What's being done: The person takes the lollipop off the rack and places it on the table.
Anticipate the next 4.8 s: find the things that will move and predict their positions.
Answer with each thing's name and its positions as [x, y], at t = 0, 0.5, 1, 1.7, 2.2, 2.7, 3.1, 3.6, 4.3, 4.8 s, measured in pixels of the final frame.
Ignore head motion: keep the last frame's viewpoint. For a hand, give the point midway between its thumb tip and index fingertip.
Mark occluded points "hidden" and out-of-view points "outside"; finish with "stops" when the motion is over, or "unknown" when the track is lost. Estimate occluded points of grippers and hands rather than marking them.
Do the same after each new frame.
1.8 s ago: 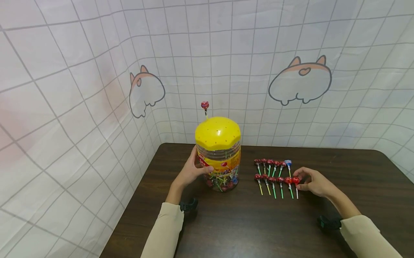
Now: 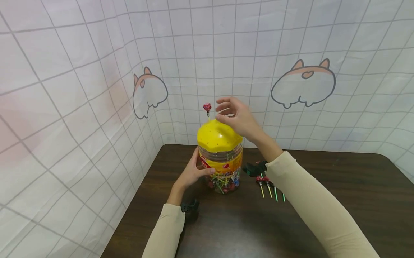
red lollipop with yellow stick: [208, 110] [208, 109] [208, 107] [213, 104] [225, 110] [244, 123] [257, 136] [276, 145] [292, 149] [296, 155]
right hand: [216, 110] [207, 108] [207, 107] [211, 104] [223, 110] [240, 123] [253, 134] [271, 142] [286, 147] [290, 153]

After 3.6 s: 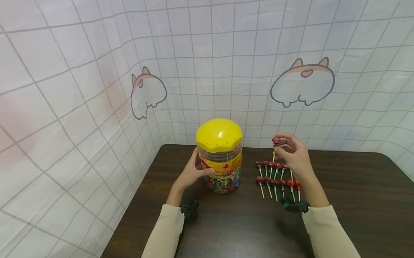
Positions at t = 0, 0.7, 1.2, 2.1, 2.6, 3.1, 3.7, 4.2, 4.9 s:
red lollipop with yellow stick: [276, 143] [292, 147] [295, 154] [300, 163] [299, 164] stops
right hand: [271, 141] [286, 146] [290, 152] [294, 161] [293, 163] [293, 163] [292, 164] [294, 164] [305, 154]

